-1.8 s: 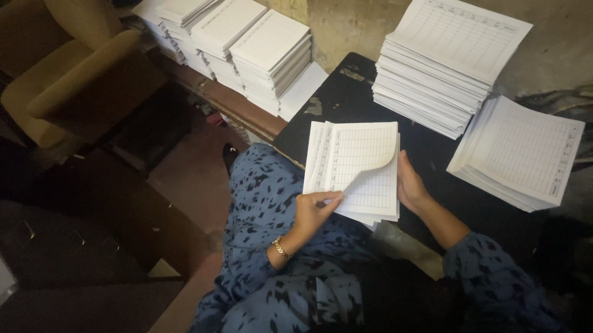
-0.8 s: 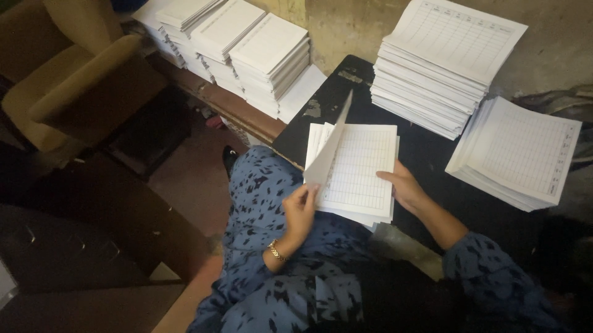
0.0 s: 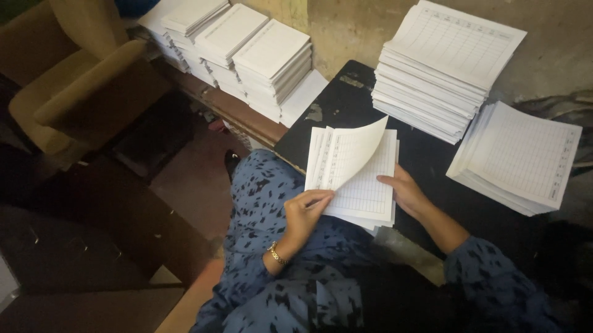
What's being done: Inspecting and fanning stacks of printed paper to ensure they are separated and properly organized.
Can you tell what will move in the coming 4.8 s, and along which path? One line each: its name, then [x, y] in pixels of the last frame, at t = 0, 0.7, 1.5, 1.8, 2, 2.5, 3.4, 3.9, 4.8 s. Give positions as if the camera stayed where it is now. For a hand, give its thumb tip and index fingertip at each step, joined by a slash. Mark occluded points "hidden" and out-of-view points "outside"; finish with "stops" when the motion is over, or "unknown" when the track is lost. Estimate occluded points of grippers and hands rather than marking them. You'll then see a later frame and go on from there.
stack of printed ruled sheets: [354, 176] [366, 168] [353, 176] [353, 175] [352, 175] [354, 175] [356, 176] [353, 173] [352, 172]
left hand: [333, 196]/[331, 196] [321, 196]/[330, 182] [351, 217]/[348, 189] [352, 222]/[351, 198] [351, 217]/[352, 201] [325, 200]/[317, 186] [327, 199]/[325, 172] [351, 219]/[353, 201] [340, 202]/[337, 200]
right hand: [378, 177]/[384, 159] [403, 163]/[408, 139] [382, 174]/[384, 154] [388, 165]/[384, 156] [393, 160]/[379, 156] [378, 178]/[384, 155] [382, 177]/[384, 156] [388, 166]/[385, 156] [404, 158]/[381, 156]

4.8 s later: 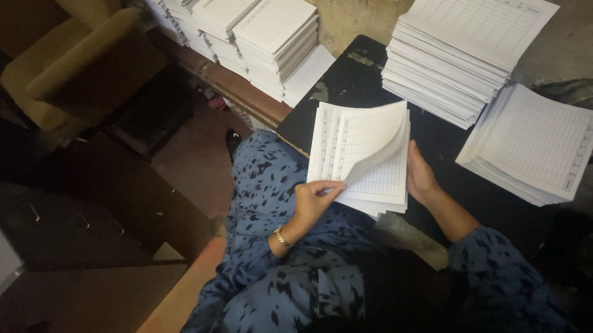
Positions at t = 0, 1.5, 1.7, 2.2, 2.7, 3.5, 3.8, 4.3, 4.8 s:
stack of printed ruled sheets: [359, 156] [360, 159] [359, 160] [359, 157] [370, 152] [358, 159] stops
left hand: [345, 187]/[343, 186] [355, 198]/[353, 173] [353, 200]/[353, 184] [339, 189]/[348, 168] [336, 189]/[350, 174] [355, 202]/[356, 183] [354, 203]/[356, 185] [354, 197]/[358, 185] [353, 196]/[356, 184]
right hand: [415, 143]/[390, 140] [391, 158]/[391, 136] [393, 153]/[389, 139] [402, 147]/[392, 139] [437, 146]/[437, 118] [388, 156]/[389, 142] [389, 148]/[387, 142] [397, 142]/[383, 143] [401, 141]/[383, 142]

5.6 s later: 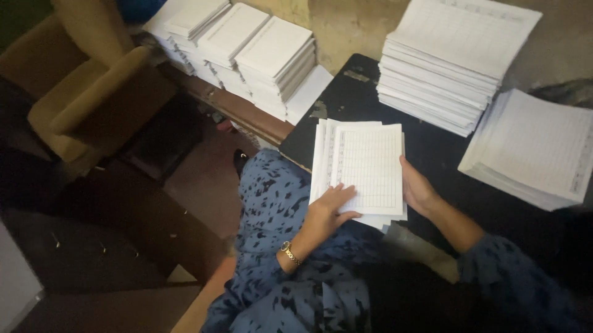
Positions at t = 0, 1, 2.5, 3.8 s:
stack of printed ruled sheets: [359, 171] [361, 171] [380, 159] [361, 166]
left hand: [361, 217]/[356, 191] [353, 207]/[355, 201] [341, 203]/[356, 181] [347, 192]/[346, 190]
right hand: [401, 154]/[385, 157] [403, 154]/[376, 159] [440, 154]/[435, 136] [406, 154]/[390, 151]

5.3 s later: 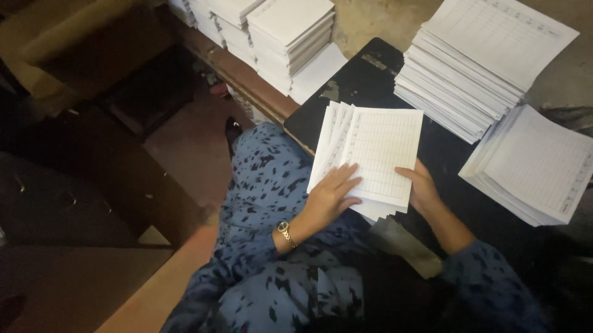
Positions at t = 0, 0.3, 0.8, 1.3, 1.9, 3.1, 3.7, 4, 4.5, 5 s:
stack of printed ruled sheets: [366, 159] [366, 160] [368, 159] [372, 160] [376, 159] [366, 160] [384, 156] [384, 153] [363, 161] [364, 161]
left hand: [360, 203]/[361, 180] [358, 196]/[361, 186] [354, 190]/[351, 189] [323, 173]/[321, 174] [347, 192]/[351, 168] [343, 187]/[350, 171] [331, 180]/[348, 163] [340, 200]/[350, 164] [361, 210]/[356, 170] [359, 208]/[358, 180]
right hand: [396, 168]/[399, 151] [410, 153]/[396, 147] [429, 152]/[395, 149] [401, 168]/[406, 151] [414, 162]/[421, 145] [422, 150]/[396, 145] [444, 157]/[447, 141] [435, 156]/[440, 139] [394, 165]/[392, 155] [397, 162]/[392, 156]

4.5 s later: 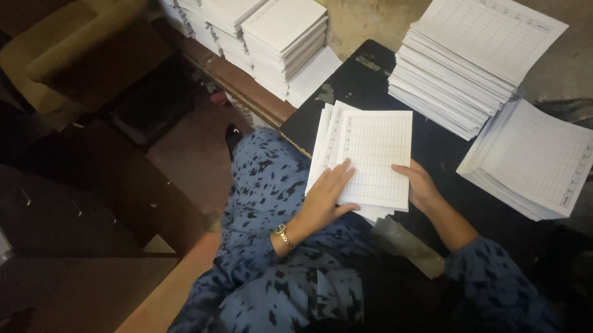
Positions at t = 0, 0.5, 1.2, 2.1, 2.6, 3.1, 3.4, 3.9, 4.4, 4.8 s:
stack of printed ruled sheets: [361, 161] [362, 161] [361, 159] [370, 157] [362, 161] [362, 161] [362, 160] [362, 160] [375, 159] [376, 156]
left hand: [360, 210]/[354, 169] [358, 207]/[356, 180] [346, 195]/[355, 172] [333, 194]/[339, 160] [355, 202]/[357, 185] [355, 203]/[355, 186] [355, 202]/[356, 187] [337, 182]/[340, 173] [333, 181]/[342, 163] [356, 201]/[348, 170]
right hand: [393, 164]/[391, 154] [395, 160]/[391, 154] [416, 149]/[389, 150] [405, 165]/[407, 145] [390, 167]/[388, 153] [391, 163]/[387, 155] [392, 162]/[387, 155] [416, 150]/[392, 149] [421, 158]/[426, 138] [423, 156]/[424, 140]

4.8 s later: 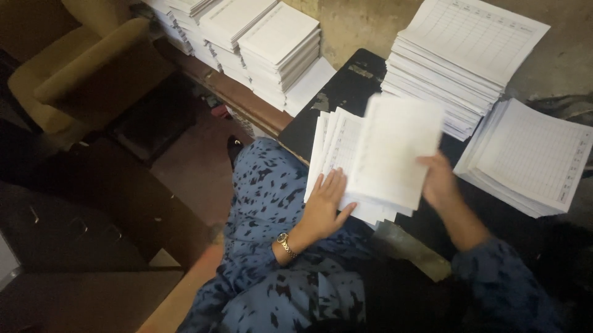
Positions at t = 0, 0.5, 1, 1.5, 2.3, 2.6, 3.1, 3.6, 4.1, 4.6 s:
stack of printed ruled sheets: [372, 161] [362, 168] [361, 167] [362, 167] [365, 170] [369, 168] [364, 171] [387, 147] [399, 137] [405, 137]
left hand: [355, 206]/[346, 176] [359, 214]/[359, 188] [353, 205]/[355, 190] [311, 183]/[312, 183] [355, 217]/[356, 200] [325, 181]/[324, 175] [340, 145]/[306, 131] [363, 152]/[350, 138] [366, 169]/[338, 97] [369, 179]/[348, 95]
right hand: [419, 160]/[420, 144] [391, 169]/[393, 153] [394, 159]/[391, 151] [402, 155]/[401, 154] [405, 158]/[407, 159] [405, 161]/[418, 157] [378, 183]/[399, 157] [399, 160]/[442, 142] [423, 160]/[451, 136] [414, 165]/[439, 143]

